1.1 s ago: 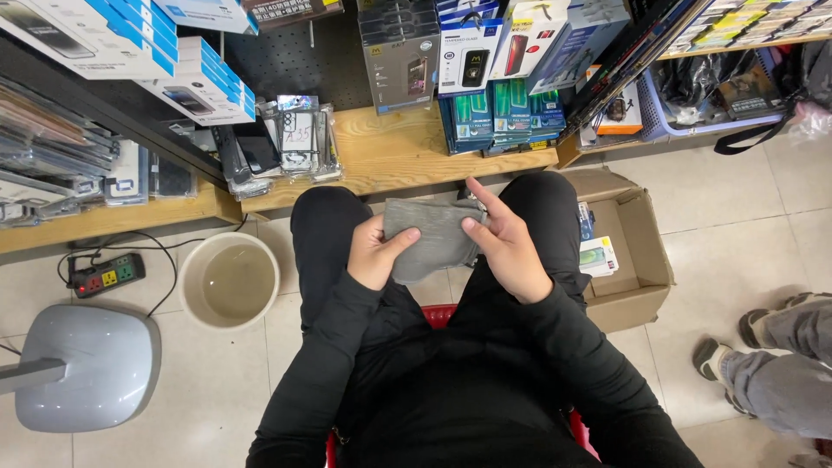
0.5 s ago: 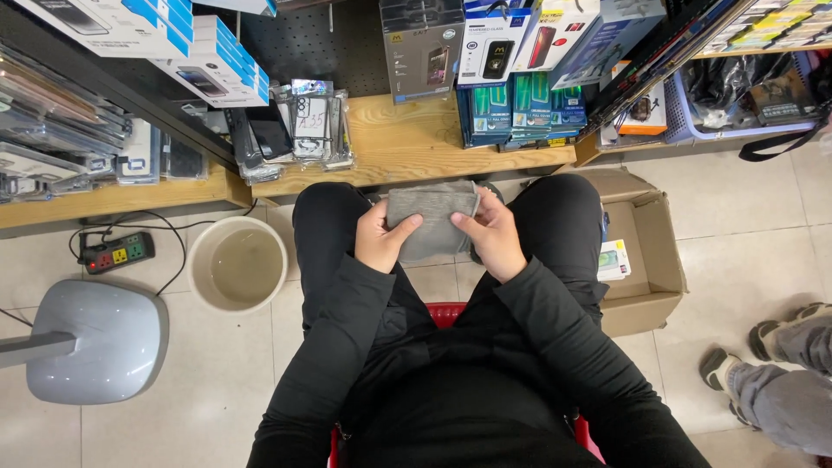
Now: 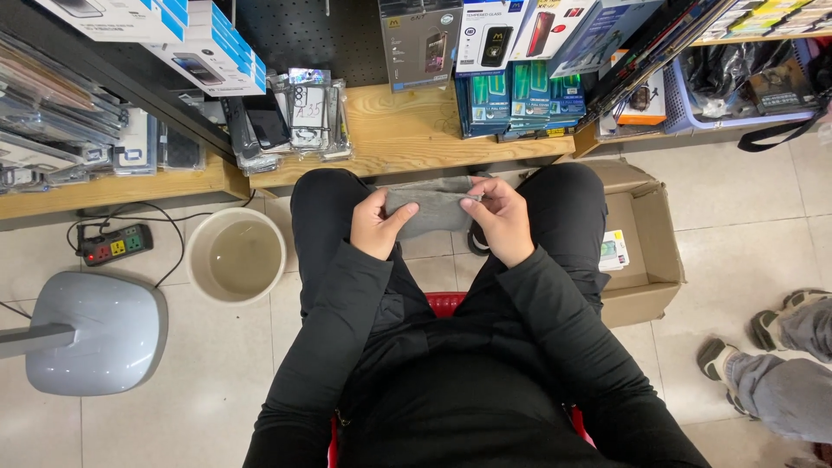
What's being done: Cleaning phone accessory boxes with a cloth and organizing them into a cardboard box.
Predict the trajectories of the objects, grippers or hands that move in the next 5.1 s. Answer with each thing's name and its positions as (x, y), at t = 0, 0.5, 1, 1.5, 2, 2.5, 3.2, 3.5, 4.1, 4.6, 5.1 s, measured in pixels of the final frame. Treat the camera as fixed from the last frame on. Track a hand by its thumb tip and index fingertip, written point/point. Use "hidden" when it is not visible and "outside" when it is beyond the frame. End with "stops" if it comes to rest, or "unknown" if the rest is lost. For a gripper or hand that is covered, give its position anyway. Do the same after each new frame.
gray cleaning cloth: (432, 211) (431, 220) (433, 217) (445, 223) (429, 190) (398, 176) (406, 174) (406, 174) (412, 179) (426, 168) (476, 112)
left hand: (412, 205)/(403, 204) (398, 207)/(395, 218) (404, 205)/(399, 225) (420, 204)/(420, 199) (430, 198)/(425, 161) (377, 188)/(385, 171) (403, 209)/(395, 207) (405, 210)/(410, 202) (394, 180)/(415, 189) (406, 170)/(429, 180) (438, 104)/(458, 103)
right hand: (464, 199)/(470, 194) (462, 205)/(469, 198) (462, 203)/(467, 197) (475, 188)/(475, 189) (464, 147)/(432, 132) (413, 223)/(415, 202) (408, 222)/(410, 183) (413, 213)/(418, 204) (415, 222)/(411, 203) (423, 212)/(420, 203) (456, 152)/(455, 132)

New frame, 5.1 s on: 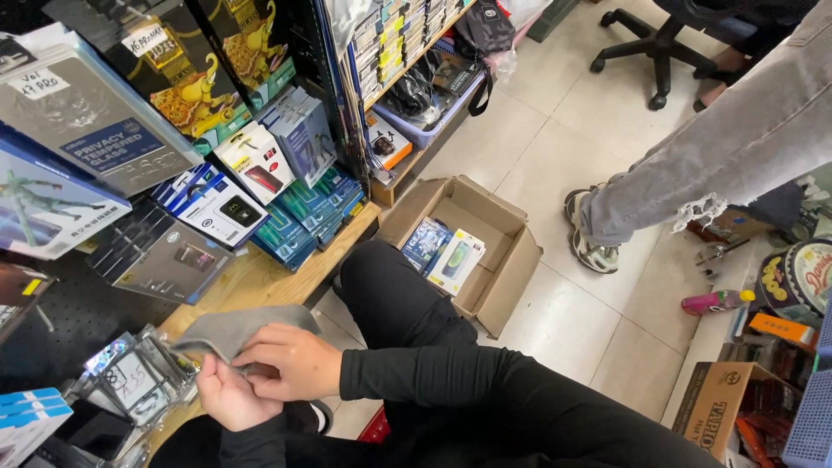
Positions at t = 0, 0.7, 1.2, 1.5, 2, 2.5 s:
gray cleaning cloth: (244, 330) (261, 302) (239, 315) (234, 331) (219, 328) (214, 347)
left hand: (208, 355)/(224, 338) (253, 303)/(186, 263) (241, 331)/(208, 292) (231, 326)/(218, 324) (210, 334)/(200, 339) (184, 334)/(175, 346)
right hand: (254, 374)/(237, 364) (270, 297)/(256, 286) (251, 300)/(235, 292) (229, 319)/(216, 306) (216, 349)/(206, 322) (237, 341)/(250, 322)

